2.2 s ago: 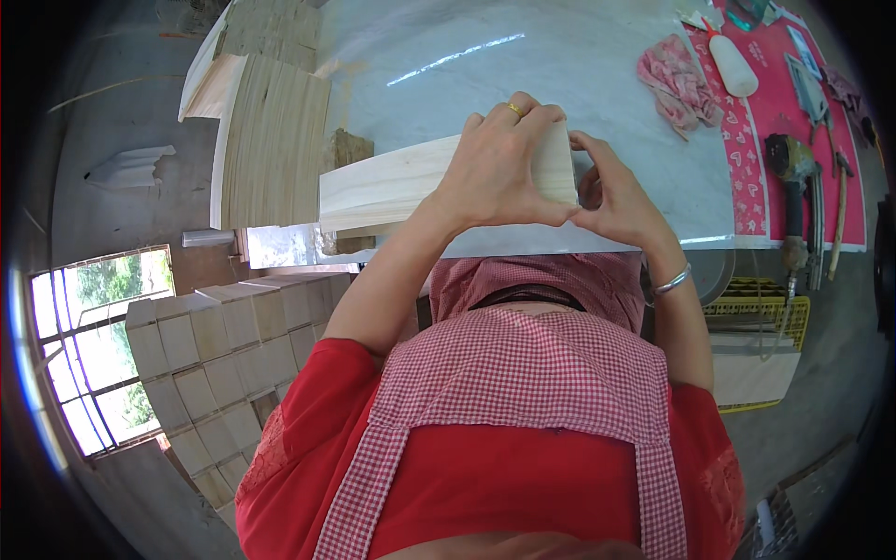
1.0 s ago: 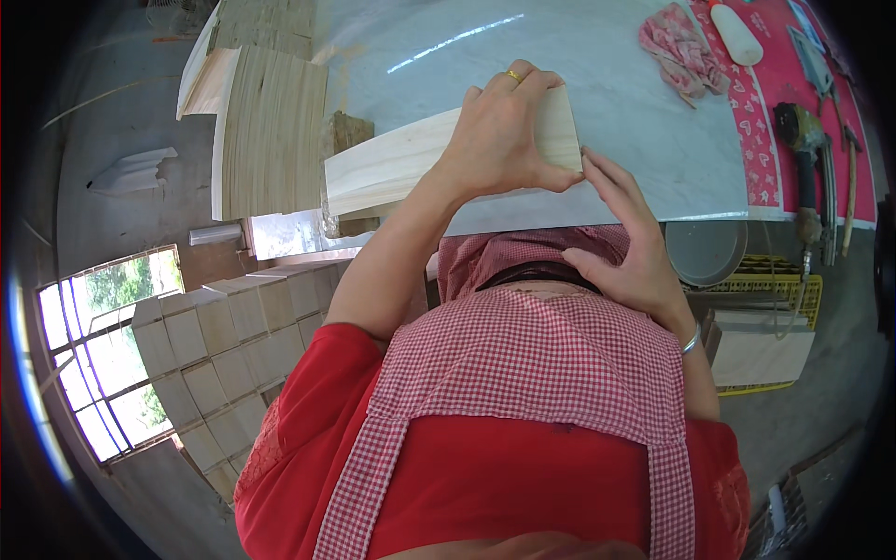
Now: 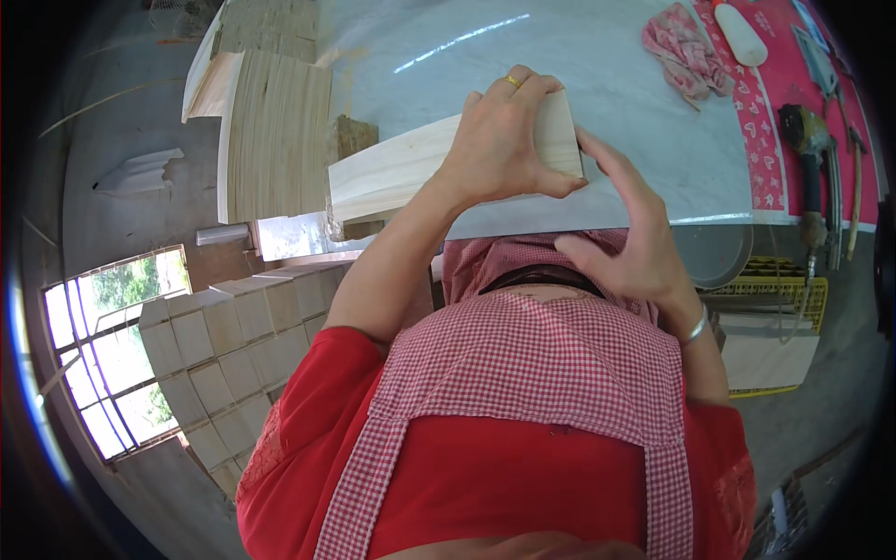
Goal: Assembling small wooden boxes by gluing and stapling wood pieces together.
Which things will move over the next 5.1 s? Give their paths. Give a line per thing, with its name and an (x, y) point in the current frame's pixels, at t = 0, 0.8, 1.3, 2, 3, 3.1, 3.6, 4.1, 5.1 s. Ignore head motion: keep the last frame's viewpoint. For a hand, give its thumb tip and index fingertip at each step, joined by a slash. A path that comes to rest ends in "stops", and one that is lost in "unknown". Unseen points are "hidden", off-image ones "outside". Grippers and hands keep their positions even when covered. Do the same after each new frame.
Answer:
rectangular wooden box frame: (451, 162) (452, 170) (458, 159) (470, 150) (473, 153) (471, 154) (467, 156) (469, 157) (517, 154)
yellow and black pneumatic staple gun: (809, 154) (809, 154) (806, 144) (628, 198) (617, 161) (612, 159) (536, 89) (552, 71) (774, 133)
left hand: (570, 180)/(555, 90) (577, 181)/(561, 95) (591, 166)/(572, 83) (598, 166)/(580, 86) (601, 166)/(571, 88) (602, 168)/(561, 96) (603, 171)/(557, 103) (599, 164)/(554, 102) (551, 199)/(536, 151)
right hand: (567, 237)/(587, 134) (698, 79)/(712, 74) (806, 173)/(827, 160) (738, 198)/(742, 137) (736, 176)/(730, 112) (735, 164)/(727, 103) (687, 92)/(681, 48) (691, 82)/(683, 30) (817, 169)/(825, 131)

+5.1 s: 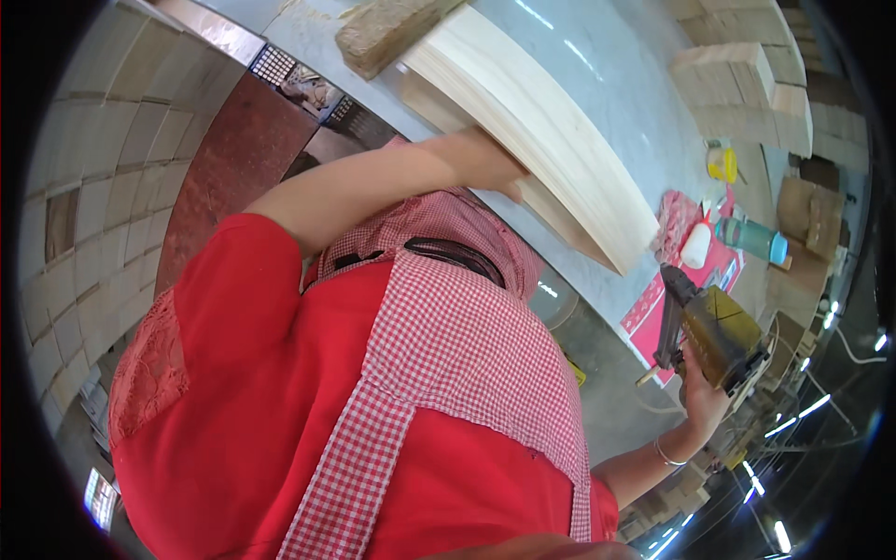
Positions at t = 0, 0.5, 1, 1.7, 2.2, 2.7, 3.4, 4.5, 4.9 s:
rectangular wooden box frame: (532, 147) (614, 202) (615, 209) (610, 220) (607, 226) (606, 231) (608, 229) (611, 231) (600, 210)
yellow and black pneumatic staple gun: (711, 333) (724, 322) (733, 250) (714, 210) (721, 207) (712, 158) (706, 148) (676, 192) (763, 262)
left hand: (520, 202)/(545, 162) (551, 228)/(570, 211) (558, 176)/(610, 103) (558, 183)/(609, 116) (556, 184)/(608, 125) (556, 186)/(609, 124) (557, 189)/(600, 112) (559, 147)/(588, 120) (549, 133)/(570, 93)
right hand: (691, 347)/(707, 337) (698, 339)/(719, 326) (714, 270)/(738, 254) (696, 240)/(714, 212) (702, 236)/(724, 212) (692, 198)/(712, 175) (690, 190)/(704, 174) (663, 239)/(685, 201) (740, 274)/(756, 272)

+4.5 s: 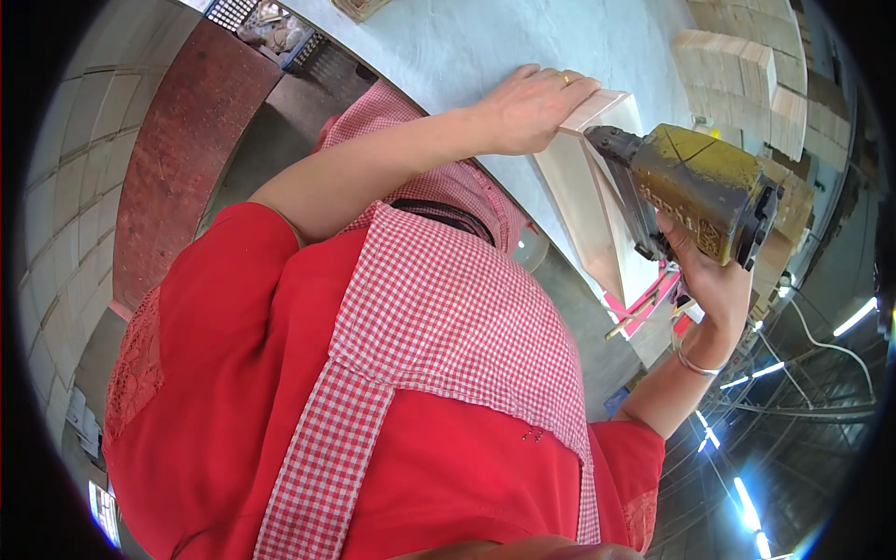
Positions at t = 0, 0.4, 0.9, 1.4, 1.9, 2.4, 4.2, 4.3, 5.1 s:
rectangular wooden box frame: (595, 196) (588, 176) (539, 102) (534, 100) (563, 117) (552, 104) (561, 107) stops
yellow and black pneumatic staple gun: (689, 190) (746, 257) (653, 265) (650, 278) stops
white glue bottle with red nozzle: (675, 213) (675, 213) (675, 213) (675, 213) (675, 213) (675, 213) (721, 206) (692, 184) (588, 125)
left hand: (558, 111)/(593, 90) (553, 98)/(581, 60) (488, 5)/outside outside/(407, 15) outside outside (312, 59)/(324, 73) (343, 59)/(344, 75) (453, 83)/(454, 56)
right hand: (663, 225)/(687, 192) (721, 261)/(735, 260) (634, 276)/(653, 274) (621, 240)/(616, 225) (676, 207)/(648, 182) (668, 189)/(625, 175) (724, 230)/(733, 221) (691, 187)/(724, 198) (581, 141)/(639, 112)

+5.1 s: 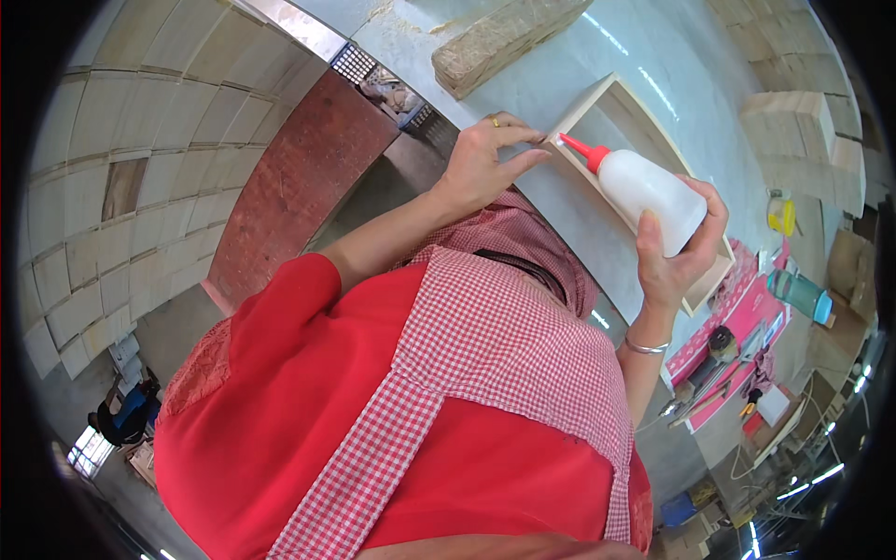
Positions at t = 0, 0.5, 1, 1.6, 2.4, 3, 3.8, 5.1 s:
white glue bottle with red nozzle: (647, 196) (672, 160) (694, 148) (731, 234) (742, 314) (720, 343) (637, 214) (691, 340)
left hand: (539, 158)/(540, 134) (532, 157)/(535, 137) (528, 155)/(528, 135) (525, 154)/(521, 134) (511, 142)/(504, 128) (512, 140)/(507, 125) (525, 153)/(523, 132) (518, 144)/(513, 125)
right hand: (640, 211)/(692, 181) (667, 169)/(713, 152) (690, 152)/(729, 143) (729, 239)/(760, 239) (743, 319)/(763, 324) (722, 349)/(747, 353) (643, 230)/(685, 212) (699, 350)/(726, 349)

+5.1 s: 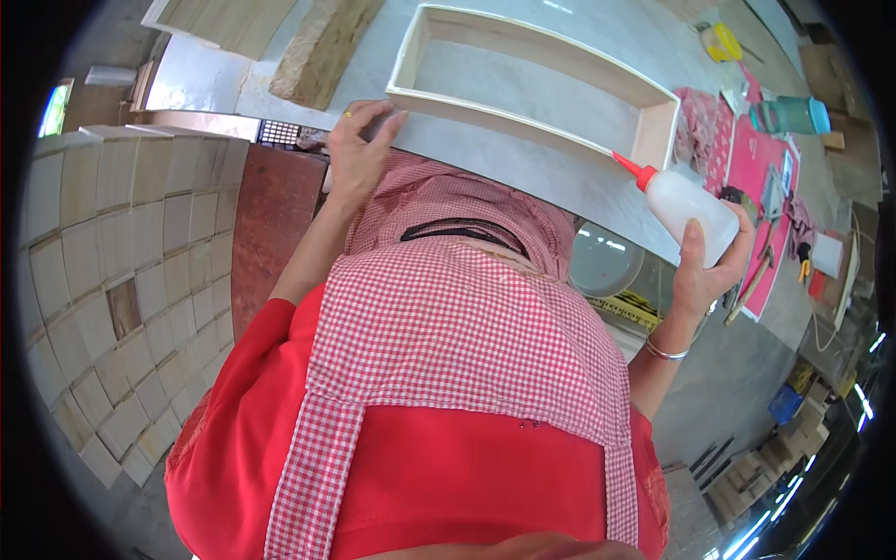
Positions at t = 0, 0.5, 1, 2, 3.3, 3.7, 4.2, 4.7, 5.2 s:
white glue bottle with red nozzle: (687, 214) (715, 241) (724, 176) (734, 143) stops
thin plywood panel: hidden hidden hidden hidden (650, 380) (715, 361) (538, 72) (524, 75) (525, 81)
left hand: (401, 118)/(391, 105) (391, 117)/(385, 107) (387, 119)/(380, 112) (367, 106)/(368, 98) (371, 95)/(374, 84) (364, 110)/(364, 117) (382, 112)/(373, 92) (410, 108)/(397, 89) (391, 103)/(382, 95)
right hand: (693, 217)/(726, 203) (720, 246)/(748, 238) (725, 180)/(753, 183) (742, 348)/(729, 351) (640, 353)/(627, 378) (707, 352)/(705, 354) (620, 169)/(620, 55) (621, 148)/(594, 42) (598, 143)/(576, 49)

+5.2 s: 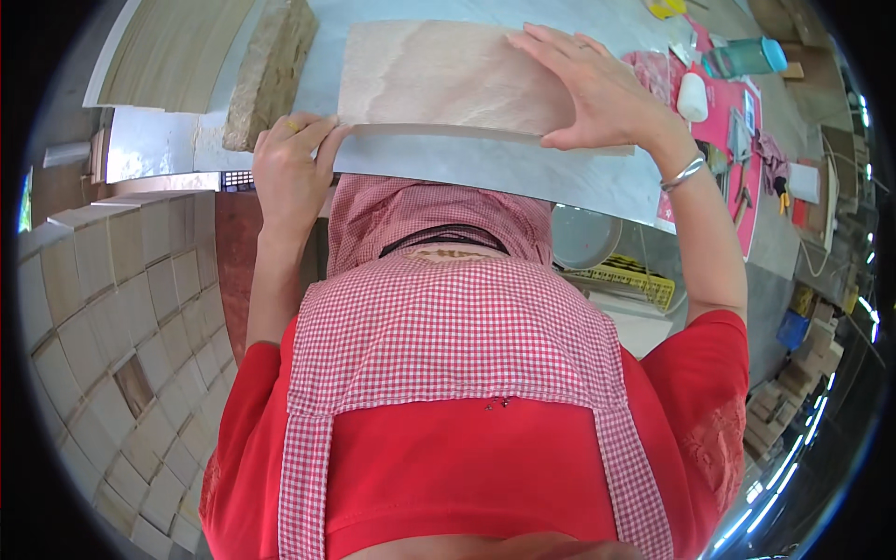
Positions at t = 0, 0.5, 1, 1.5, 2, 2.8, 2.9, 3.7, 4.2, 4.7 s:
rectangular wooden box frame: (469, 132) (469, 132) (469, 132) (469, 132) (469, 132) (469, 132) (469, 132) (469, 132) (469, 132) (493, 117)
yellow and black pneumatic staple gun: (711, 165) (711, 165) (711, 165) (711, 165) (711, 165) (730, 172) (727, 178) (706, 180) (703, 183) (660, 157)
thin plywood panel: (473, 78) (479, 80) (491, 82) (489, 84) (490, 84) (471, 72) (473, 73) (478, 76) (475, 75) (497, 75)
left hand: (345, 129)/(335, 122) (341, 128)/(330, 122) (335, 128)/(327, 120) (332, 131)/(323, 122) (335, 145)/(308, 117) (574, 135)/(585, 77) (581, 138)/(583, 80) (584, 140)/(587, 84) (573, 143)/(578, 71) (398, 115)/(411, 46)
right hand: (557, 125)/(519, 37) (550, 122)/(525, 44) (628, 161)/(634, 154) (622, 160)/(629, 163) (667, 171)/(689, 157) (717, 197)/(721, 198) (713, 208)/(715, 210) (683, 212)/(692, 208) (675, 215)/(683, 220) (636, 193)/(649, 181)

